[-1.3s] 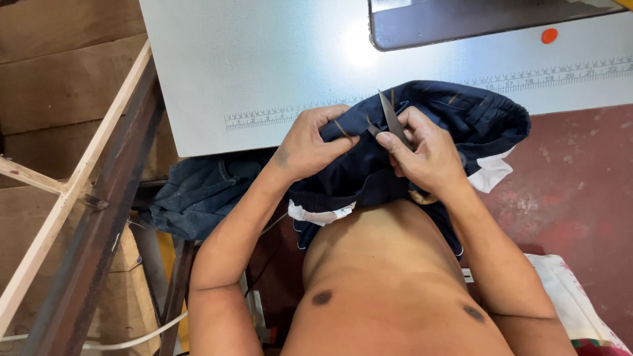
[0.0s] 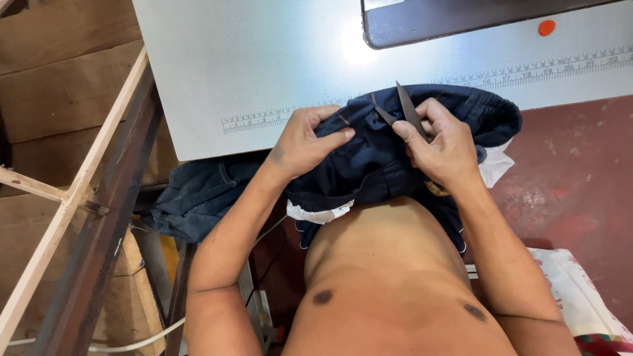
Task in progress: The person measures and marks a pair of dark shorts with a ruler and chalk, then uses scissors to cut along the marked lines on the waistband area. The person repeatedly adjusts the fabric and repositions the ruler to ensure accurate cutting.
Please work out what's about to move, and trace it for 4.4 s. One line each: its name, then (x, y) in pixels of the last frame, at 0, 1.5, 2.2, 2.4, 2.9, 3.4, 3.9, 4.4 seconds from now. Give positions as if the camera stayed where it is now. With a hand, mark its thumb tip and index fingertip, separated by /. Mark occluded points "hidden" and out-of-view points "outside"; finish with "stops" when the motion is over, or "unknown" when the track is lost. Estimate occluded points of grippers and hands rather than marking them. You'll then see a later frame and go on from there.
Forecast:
dark navy shorts: (391, 156) (398, 144) (391, 161) (390, 162) (388, 165) (392, 164) stops
large dark-handled tailor's scissors: (420, 136) outside (409, 155) (408, 155) (425, 152) (414, 155) (425, 156) (441, 144)
left hand: (352, 135)/(357, 122) (352, 99)/(345, 104) (356, 132)/(359, 123) (364, 139)/(364, 129) (363, 151)/(366, 142) (368, 142)/(377, 132) (369, 149)/(380, 137) (366, 155)/(375, 141)
right hand: (399, 123)/(408, 128) outside (384, 148)/(399, 147) (385, 145)/(400, 144) (398, 140)/(415, 140) (390, 146)/(404, 145) (395, 147)/(412, 141) (412, 133)/(430, 131)

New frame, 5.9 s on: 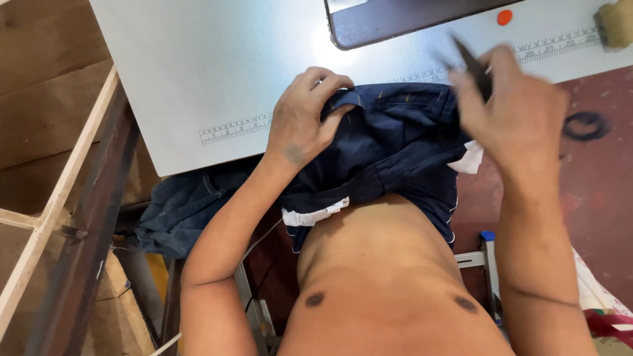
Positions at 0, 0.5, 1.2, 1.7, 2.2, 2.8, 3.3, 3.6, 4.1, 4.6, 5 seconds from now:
dark navy shorts: (378, 146) (359, 144) (365, 150) (370, 149) (373, 150) (376, 149) (374, 143) (379, 143) (380, 150) (372, 145) (349, 154)
large dark-handled tailor's scissors: (490, 89) outside stops
left hand: (350, 104)/(349, 87) (293, 110)/(291, 86) (340, 109)/(343, 107) (340, 117)/(346, 100) (352, 103)/(355, 91) (359, 101)/(364, 92) (369, 87)/(356, 84) (376, 82)/(354, 88) (371, 100)/(373, 94) (371, 110)/(351, 91) (334, 92)/(322, 112)
right hand: (453, 75)/(482, 74) outside (376, 95)/(380, 98) (384, 97)/(388, 103) (399, 102)/(407, 121) (406, 97)/(412, 108) (399, 114)/(426, 112) (410, 105)/(429, 106) (404, 93)/(415, 104) (418, 87)/(428, 88) (370, 93)/(363, 80)

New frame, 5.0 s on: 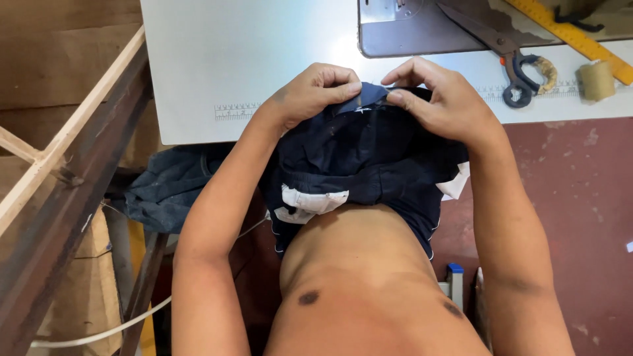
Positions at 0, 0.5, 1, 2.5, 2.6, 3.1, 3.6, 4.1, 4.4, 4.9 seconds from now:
large dark-handled tailor's scissors: (502, 44) (502, 44) (502, 44) (502, 44) (502, 44) (502, 44) (504, 42) (437, 172) (386, 179) (361, 155)
left hand: (361, 88)/(347, 105) (348, 82)/(337, 96) (323, 114)/(299, 84) (322, 109)/(333, 109) (321, 112)/(334, 110) (332, 123)/(353, 108) (316, 125)/(355, 111) (313, 124)/(345, 115) (327, 128)/(344, 113) (316, 120)/(350, 112)
right hand: (393, 96)/(388, 83) (377, 72)/(381, 74) (383, 99)/(396, 74) (361, 160)/(358, 141) (367, 158)/(363, 139) (407, 113)/(406, 91) (520, 92)/(526, 70) (461, 228)/(463, 214) (396, 224)/(398, 214) (366, 191)/(371, 190)

